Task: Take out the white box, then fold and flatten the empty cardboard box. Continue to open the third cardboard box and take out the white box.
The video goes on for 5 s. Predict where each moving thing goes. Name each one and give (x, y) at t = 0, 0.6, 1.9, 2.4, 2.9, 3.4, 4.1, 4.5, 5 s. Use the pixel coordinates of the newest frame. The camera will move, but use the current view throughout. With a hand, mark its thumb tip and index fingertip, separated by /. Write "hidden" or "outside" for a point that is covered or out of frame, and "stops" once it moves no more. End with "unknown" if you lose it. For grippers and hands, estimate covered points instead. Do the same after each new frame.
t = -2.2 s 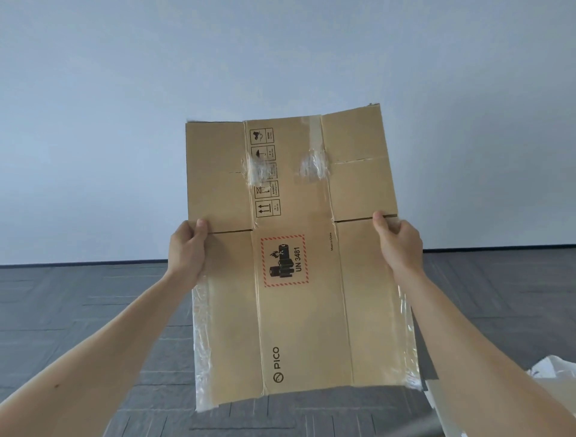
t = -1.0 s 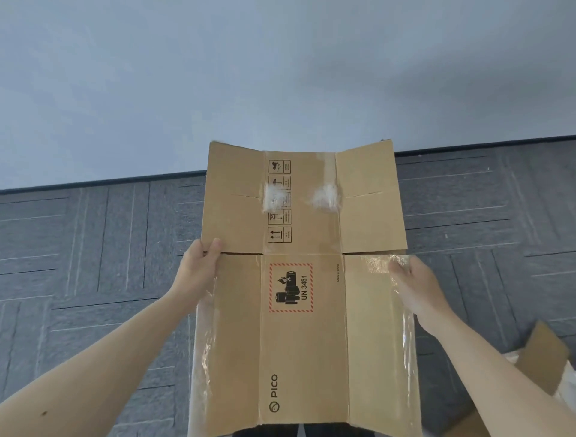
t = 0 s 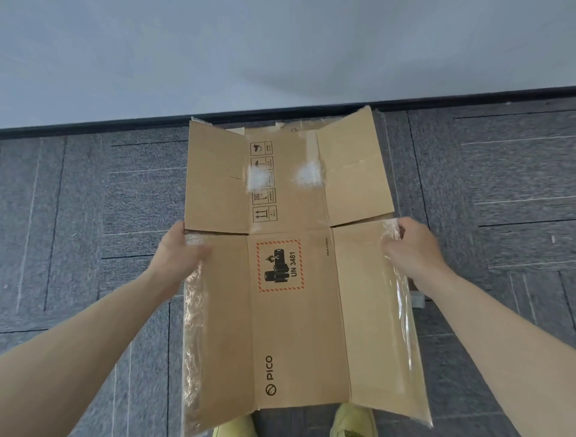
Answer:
flattened cardboard box: (294, 261) (289, 231) (322, 225) stops
left hand: (209, 246)/(204, 227) (221, 224)/(215, 211) unknown
right hand: (387, 238)/(381, 238) (355, 221)/(348, 214) unknown

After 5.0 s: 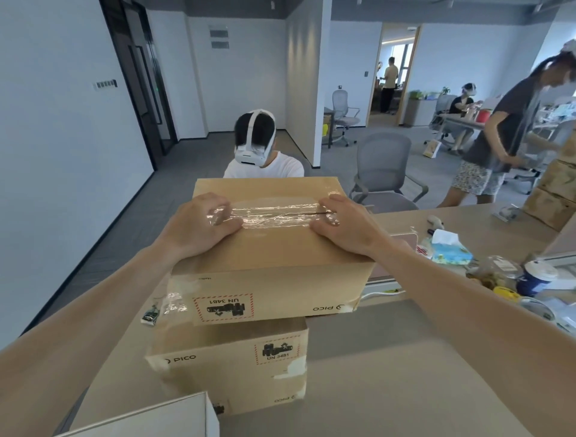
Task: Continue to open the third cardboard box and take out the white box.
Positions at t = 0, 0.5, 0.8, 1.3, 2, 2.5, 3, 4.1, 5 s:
taped brown cardboard box: (273, 247) (423, 286) (485, 356) (472, 406) (450, 414) (455, 413) stops
yellow utility knife: outside outside outside outside outside outside outside (420, 434) (403, 412)
left hand: (242, 219)/(233, 211) (410, 261)/(381, 245) (466, 337)/(434, 313) (452, 399)/(424, 371) (433, 419)/(404, 392) outside outside (422, 421)/(430, 425) (416, 432)/(391, 389)
right hand: (311, 222)/(318, 216) (474, 265)/(469, 245) (543, 337)/(521, 314) (520, 395)/(520, 382) (497, 408)/(482, 383) (447, 432)/(427, 404) (451, 436)/(430, 408) (428, 420)/(414, 417) (416, 409)/(427, 420)

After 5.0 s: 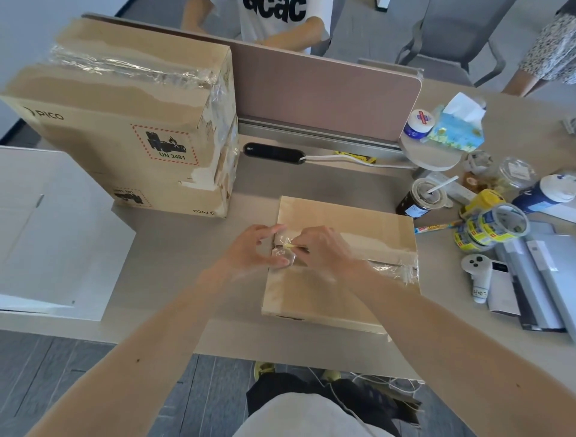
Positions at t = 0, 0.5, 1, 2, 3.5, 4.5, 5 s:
yellow utility knife: (290, 246) (291, 248) (306, 252) (347, 255) (425, 268) (435, 268) (427, 265)
left hand: (289, 261)/(286, 224) (288, 260)/(285, 223) (289, 263)/(288, 226) (334, 275)/(320, 222) (338, 278)/(320, 220) (408, 275)/(402, 226) (397, 270)/(400, 223)
right hand: (298, 245)/(304, 256) (295, 241)/(302, 247) (318, 245)/(321, 253) (350, 249)/(357, 253) (432, 263)/(428, 266) (441, 274)/(430, 279) (434, 271)/(427, 283)

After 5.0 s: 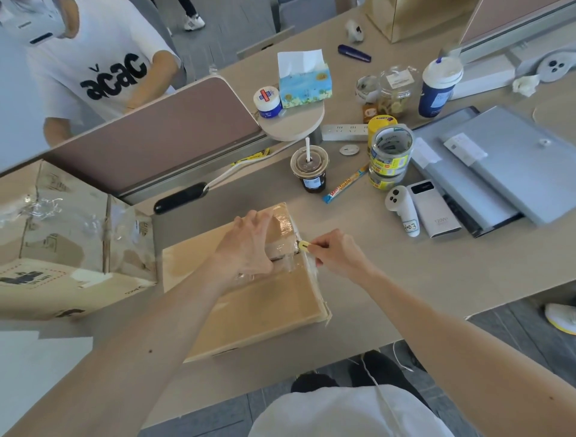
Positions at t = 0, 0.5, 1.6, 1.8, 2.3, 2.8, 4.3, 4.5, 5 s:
yellow utility knife: (306, 245) (312, 260) (288, 267) (244, 274) (166, 293) (147, 309) (152, 324) (154, 330) (155, 347)
left hand: (282, 265)/(270, 217) (280, 265)/(272, 218) (270, 261)/(272, 258) (240, 265)/(251, 269) (163, 285)/(168, 289) (151, 307)/(158, 314) (160, 322)/(141, 343) (158, 330)/(147, 352) (157, 344)/(165, 353)
right hand: (317, 247)/(316, 261) (322, 263)/(331, 281) (287, 256)/(292, 274) (239, 259)/(243, 283) (175, 295)/(188, 300) (185, 360)/(183, 293) stops

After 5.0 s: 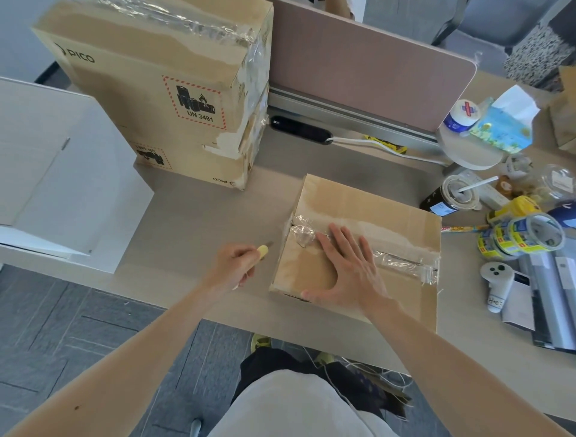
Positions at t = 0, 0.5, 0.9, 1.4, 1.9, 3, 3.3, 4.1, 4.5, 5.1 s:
taped brown cardboard box: (362, 250) (362, 250) (362, 250) (362, 250) (371, 248) (368, 270) (381, 260) (381, 255) (384, 254) (415, 258)
yellow utility knife: (258, 254) (227, 305) (237, 307) stops
left hand: (257, 252)/(261, 265) (227, 296)/(227, 296) (229, 277)/(222, 285) (348, 227)/(348, 190) (353, 232)/(356, 185) (364, 231)/(352, 187) (389, 187)/(362, 184) (370, 218)/(360, 179) (363, 239)/(361, 226) (346, 208)/(345, 208)
right hand: (302, 291)/(320, 229) (302, 292)/(320, 231) (306, 301)/(326, 239) (331, 297)/(348, 243) (354, 256)/(365, 232) (385, 281)/(415, 255) (385, 281)/(416, 254) (388, 278)/(413, 254) (386, 256)/(386, 235) (442, 242)/(436, 223)

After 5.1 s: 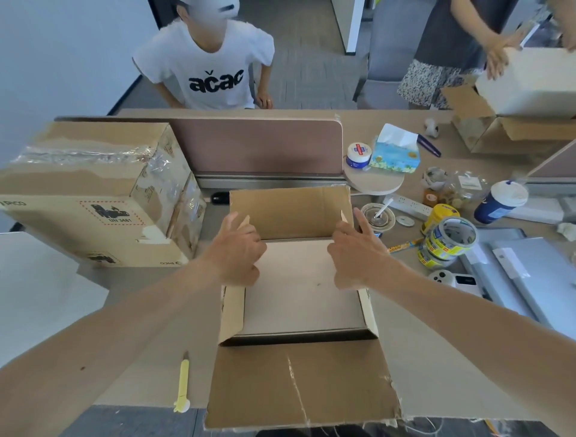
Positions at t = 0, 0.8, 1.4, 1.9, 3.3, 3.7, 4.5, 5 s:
white box: (301, 287) (301, 287) (301, 287) (296, 285) (299, 271) (301, 255) (89, 204) outside
left hand: (250, 264)/(249, 264) (229, 283)/(230, 270) (253, 298)/(249, 289) (262, 304)/(248, 281) (280, 287)/(260, 254) (282, 266)/(257, 232) (85, 230)/(8, 174) outside
right hand: (338, 271)/(336, 255) (377, 289)/(366, 275) (348, 308)/(347, 284) (341, 306)/(342, 280) (330, 291)/(338, 254) (327, 269)/(341, 234) (184, 205)/(195, 146) outside

